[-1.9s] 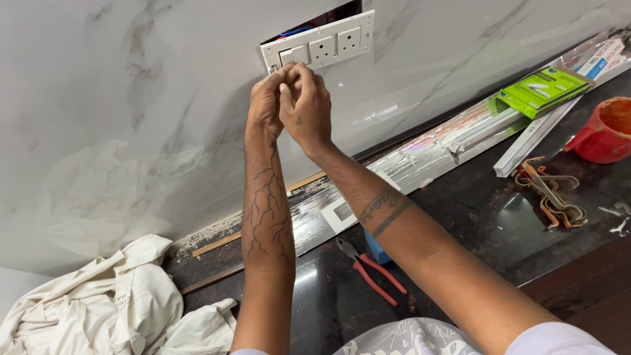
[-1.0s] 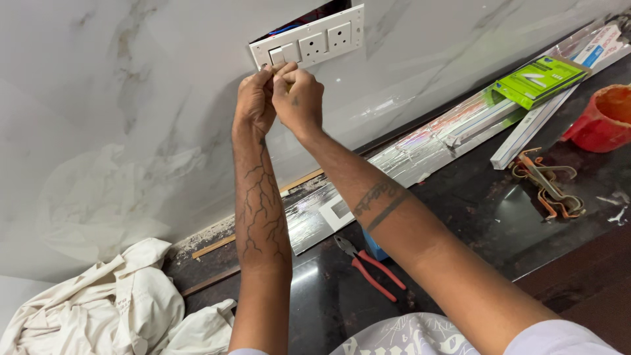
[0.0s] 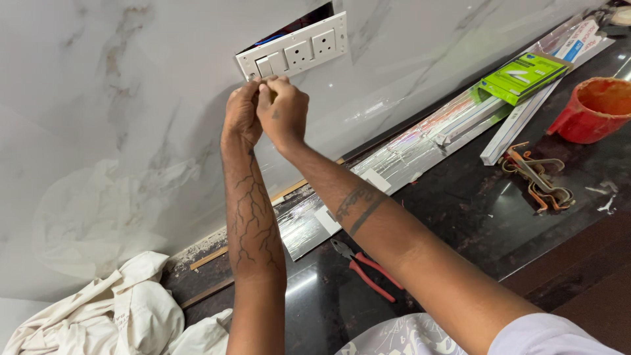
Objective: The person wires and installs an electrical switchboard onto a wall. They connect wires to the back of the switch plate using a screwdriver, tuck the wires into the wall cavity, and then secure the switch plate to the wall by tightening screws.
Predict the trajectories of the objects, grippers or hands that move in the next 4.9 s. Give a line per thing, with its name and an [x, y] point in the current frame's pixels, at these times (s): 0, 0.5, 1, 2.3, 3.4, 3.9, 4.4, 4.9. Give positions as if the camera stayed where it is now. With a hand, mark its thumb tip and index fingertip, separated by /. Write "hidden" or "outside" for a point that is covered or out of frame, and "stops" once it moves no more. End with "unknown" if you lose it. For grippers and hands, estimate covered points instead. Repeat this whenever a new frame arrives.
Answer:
white switch plate with sockets and wires: [293, 50] [289, 54] [289, 54] [289, 56] [289, 56] [288, 54] [287, 57] [287, 63]
yellow tester screwdriver: hidden hidden hidden hidden [263, 90] [265, 90] [282, 114] [299, 139]
left hand: [255, 79]/[271, 80] [251, 77]/[258, 87] [254, 78]/[265, 84] [251, 79]/[268, 81] [247, 76]/[263, 82] [243, 78]/[241, 78] [249, 91]/[244, 75] [246, 85]/[242, 88]
right hand: [263, 86]/[266, 90] [253, 92]/[255, 95] [259, 98]/[260, 99] [260, 92]/[261, 89] [257, 90]/[262, 93] [258, 87]/[268, 98] [254, 91]/[269, 92] [297, 143]/[295, 136]

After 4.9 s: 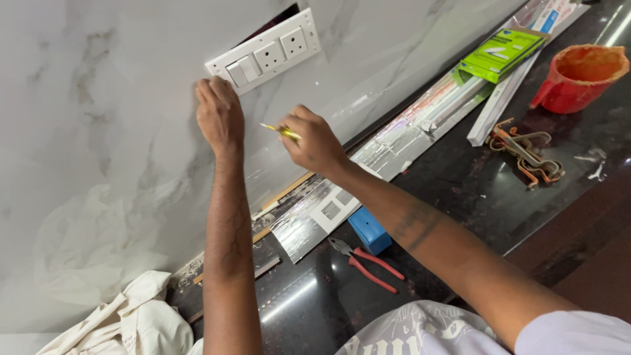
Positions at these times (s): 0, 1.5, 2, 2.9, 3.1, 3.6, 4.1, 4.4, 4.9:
white switch plate with sockets and wires: [264, 53] hidden [304, 134] [335, 133] [335, 133] [335, 133] [334, 134] [335, 135] [382, 173]
yellow tester screwdriver: [284, 132] [452, 207] [455, 202] [443, 200] [443, 200] [446, 200] [449, 196] [450, 199] [464, 197]
left hand: [224, 82]/[221, 85] [253, 101]/[255, 115] [276, 131]/[286, 131] [362, 187]/[363, 187] [372, 194]/[372, 193] [409, 187]/[412, 179] [347, 137]/[345, 139] [335, 143]/[340, 144] [379, 194]/[379, 192]
right hand: [283, 136]/[280, 129] [445, 206]/[452, 200] [448, 201]/[455, 195] [438, 200]/[442, 193] [437, 199]/[442, 194] [442, 200]/[448, 195] [445, 196]/[450, 191] [444, 198]/[451, 192] [457, 195]/[461, 190]

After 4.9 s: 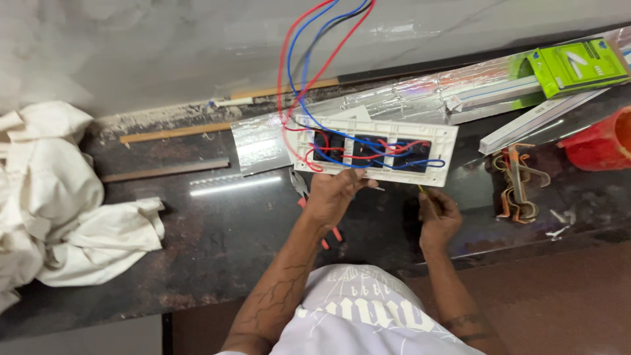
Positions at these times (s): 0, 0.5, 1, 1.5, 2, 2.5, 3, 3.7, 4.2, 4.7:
white switch plate with sockets and wires: [373, 151] [368, 151] [366, 153] stops
yellow tester screwdriver: [429, 199] [463, 168] [461, 149] [419, 150] [410, 164] [398, 162] [394, 161] [382, 181] [390, 185] [440, 178]
right hand: [424, 195]/[431, 191] [465, 172]/[476, 161] [460, 147]/[492, 113] [413, 148]/[452, 131] [412, 150]/[434, 127] [377, 161]/[377, 147] [377, 157]/[380, 142] [368, 176]/[372, 168] [370, 182]/[373, 164] [407, 170]/[418, 160]

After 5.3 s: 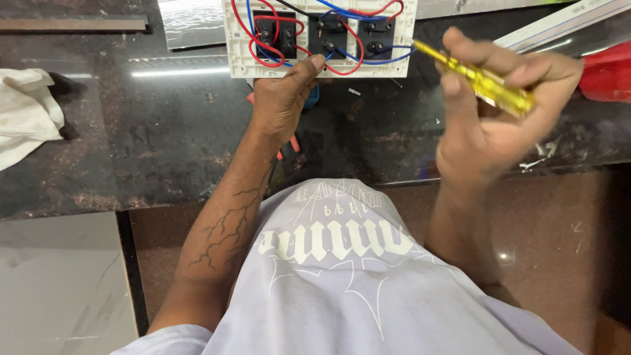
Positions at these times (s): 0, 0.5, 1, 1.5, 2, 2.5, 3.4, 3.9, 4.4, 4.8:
white switch plate with sockets and wires: [321, 36] [312, 38] [311, 36] [313, 37] [314, 30] [313, 23] [307, 36] [306, 32] [310, 24] [312, 24]
yellow tester screwdriver: [473, 78] [435, 56] [446, 48] [456, 37] [459, 22] [448, 23] [440, 30] [438, 30] [445, 23] [440, 6]
left hand: [315, 63]/[318, 60] [315, 64]/[314, 63] [317, 60]/[317, 57] [317, 64]/[312, 74] [317, 65]/[311, 74] [320, 52]/[321, 48] [314, 65]/[309, 67] [313, 59]/[309, 53] [316, 52]/[314, 54] [316, 53]/[315, 49]
right hand: [441, 78]/[495, 66] [410, 54]/[476, 27] [427, 46]/[497, 10] [440, 39]/outside [437, 26]/outside [434, 24]/outside [421, 36]/[486, 0] [420, 39]/[485, 1] [422, 27]/outside [418, 11]/outside

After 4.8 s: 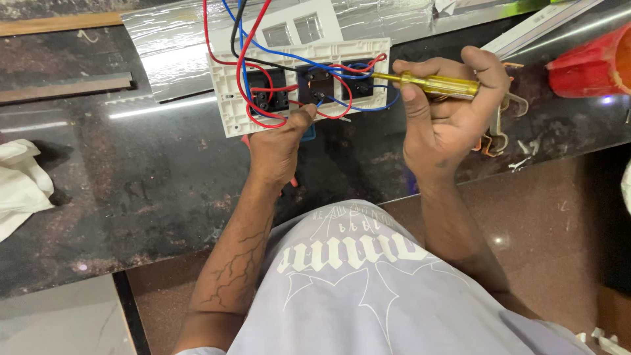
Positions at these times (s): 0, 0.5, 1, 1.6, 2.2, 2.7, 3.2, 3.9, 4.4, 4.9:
yellow tester screwdriver: [426, 83] [425, 76] [435, 76] [433, 74] [383, 90] [380, 91] [378, 92] [387, 91] stops
right hand: [406, 87]/[465, 57] [411, 77]/[467, 36] [423, 77]/[482, 38] [419, 73]/[472, 41] [362, 94]/[420, 60] [363, 94]/[416, 63] [361, 96]/[415, 57] [368, 94]/[425, 64] [374, 87]/[432, 57] [377, 95]/[434, 60]

